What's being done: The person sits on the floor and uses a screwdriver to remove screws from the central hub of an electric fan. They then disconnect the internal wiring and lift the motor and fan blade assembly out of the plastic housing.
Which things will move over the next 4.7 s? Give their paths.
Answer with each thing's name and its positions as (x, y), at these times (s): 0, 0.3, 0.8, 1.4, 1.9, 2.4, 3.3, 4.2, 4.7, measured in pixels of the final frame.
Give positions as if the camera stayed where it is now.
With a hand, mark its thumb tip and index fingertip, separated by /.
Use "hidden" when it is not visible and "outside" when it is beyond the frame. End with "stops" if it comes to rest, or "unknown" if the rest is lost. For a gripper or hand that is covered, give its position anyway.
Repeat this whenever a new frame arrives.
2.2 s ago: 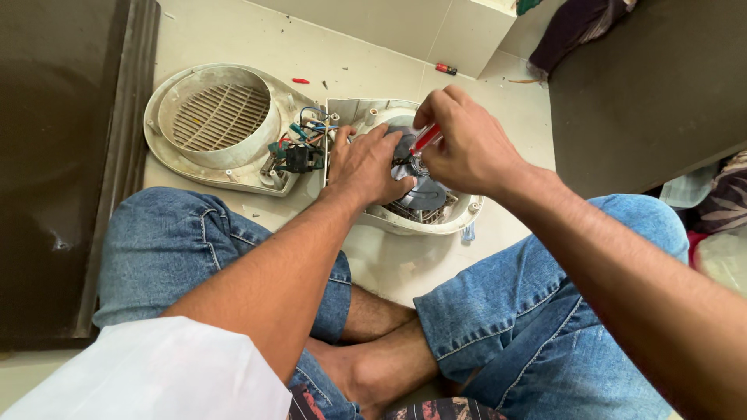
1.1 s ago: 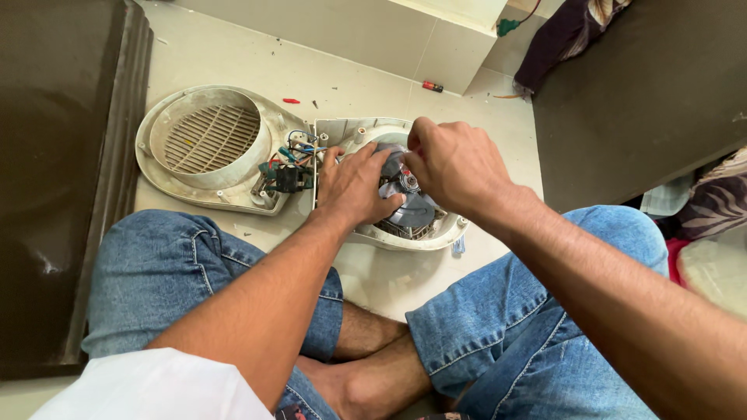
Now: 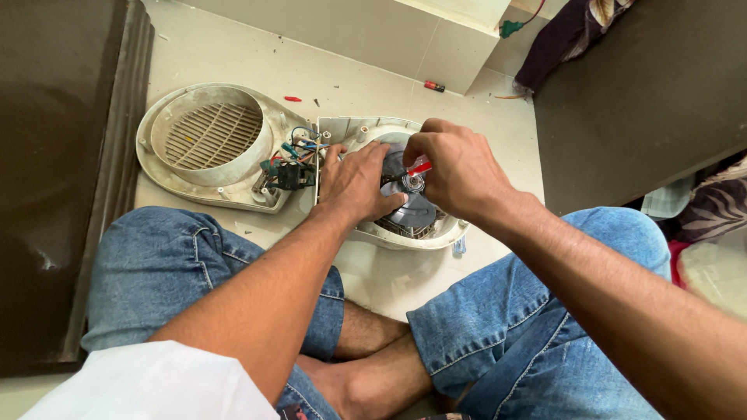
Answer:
red-handled screwdriver: (418, 169) (415, 171) (423, 167) (419, 169) (428, 165) (417, 163) (428, 174) (462, 164) (437, 166)
bundle of wires with black switch: (295, 166) (295, 166) (295, 166) (295, 166) (295, 166) (308, 161) (307, 161) (312, 153) (317, 149)
left hand: (404, 204)/(383, 146) (403, 204)/(383, 146) (403, 203)/(383, 147) (404, 202)/(384, 146) (391, 212)/(378, 132) (328, 174)/(312, 172) (328, 177)/(311, 173) (293, 152)/(296, 154) (332, 157)/(299, 141)
right hand: (435, 174)/(411, 159) (422, 165)/(420, 157) (431, 162)/(424, 154) (430, 166)/(421, 161) (425, 166)/(426, 152) (414, 167)/(409, 149) (421, 174)/(425, 165) (459, 148)/(473, 157) (440, 149)/(454, 145)

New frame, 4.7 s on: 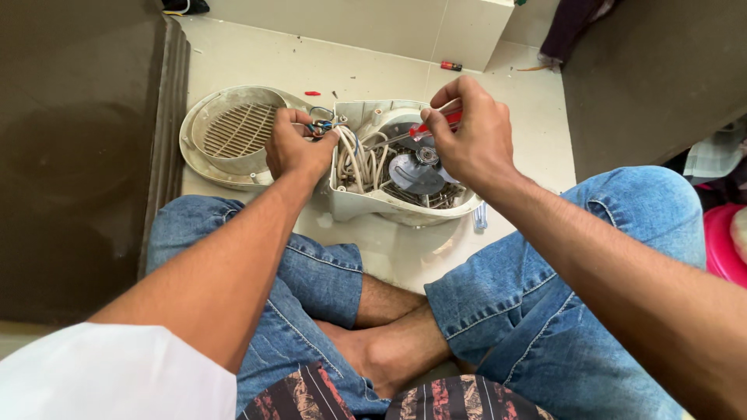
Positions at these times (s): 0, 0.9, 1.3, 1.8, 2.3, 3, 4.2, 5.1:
red-handled screwdriver: (430, 126) (385, 147) (365, 157) (365, 159) (367, 138) (351, 133) (365, 157) (369, 144)
right hand: (429, 108)/(444, 103) (366, 176)/(371, 170) (371, 157)/(376, 153) (368, 155)/(371, 146) (355, 152)/(362, 132) (348, 147)/(351, 132) (364, 166)/(362, 150) (367, 155)/(372, 136)

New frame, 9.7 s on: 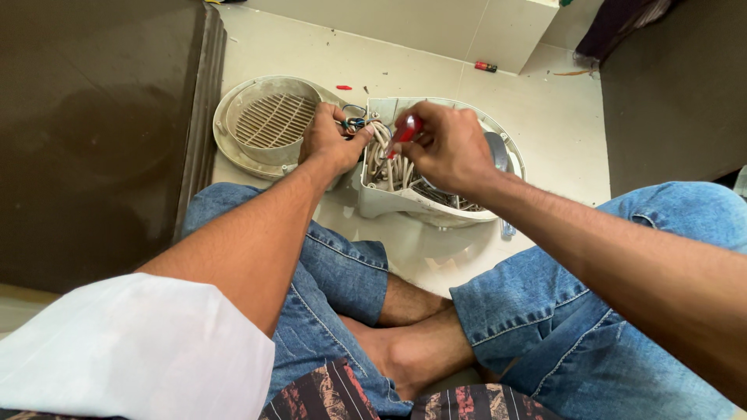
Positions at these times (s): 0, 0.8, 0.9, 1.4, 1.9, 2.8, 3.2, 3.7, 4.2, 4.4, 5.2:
red-handled screwdriver: (402, 136) (402, 139) (403, 140) (426, 112) (493, 87) (461, 194) stops
right hand: (398, 148)/(400, 130) (401, 151)/(405, 133) (401, 149)/(406, 132) (427, 117)/(434, 106) (490, 81)/(509, 82) (405, 173)/(393, 165) (385, 197)/(377, 195) (388, 207)/(377, 198) (384, 201)/(379, 199) stops

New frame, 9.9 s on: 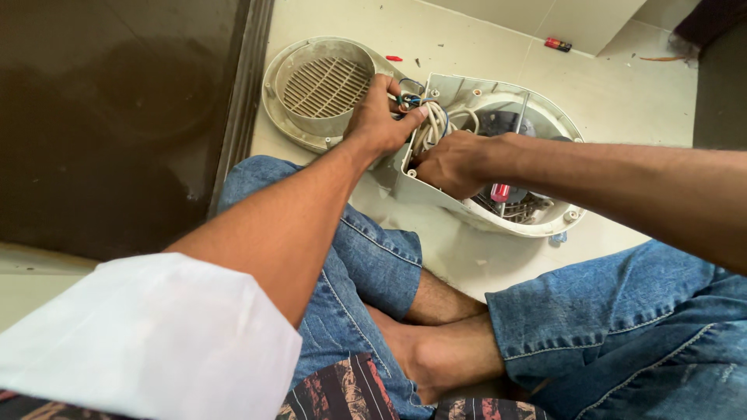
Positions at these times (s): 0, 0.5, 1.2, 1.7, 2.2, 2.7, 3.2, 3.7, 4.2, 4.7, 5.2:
white plastic fan housing with motor and blades: (493, 155) (495, 157) (494, 155) (494, 156) (495, 158) (497, 159) (515, 172) (537, 185) (537, 185) (512, 169) (500, 158)
bundle of wires with black switch: (411, 102) (413, 102) (412, 101) (413, 104) (413, 105) (416, 104) (453, 121) (428, 133) (428, 133) (449, 126) (440, 112)
small metal screw: hidden hidden hidden hidden hidden hidden hidden (549, 85) (594, 95) hidden hidden
left hand: (424, 115)/(395, 93) (426, 117)/(397, 94) (426, 116)/(397, 94) (426, 117)/(398, 95) (424, 118)/(396, 96) (429, 115)/(397, 95) (457, 96)/(443, 98) (535, 79)/(538, 75) (590, 86)/(576, 86) (454, 145)/(442, 114) (446, 141)/(431, 108)
right hand: (438, 187)/(430, 185) (434, 186)/(412, 184) (438, 187)/(418, 184) (441, 185)/(416, 183) (447, 183)/(423, 184) (468, 176)/(427, 170) (538, 137)/(486, 115) (598, 120)/(566, 84) (602, 106)/(596, 104) (592, 147)/(587, 153) (568, 148)/(566, 151)

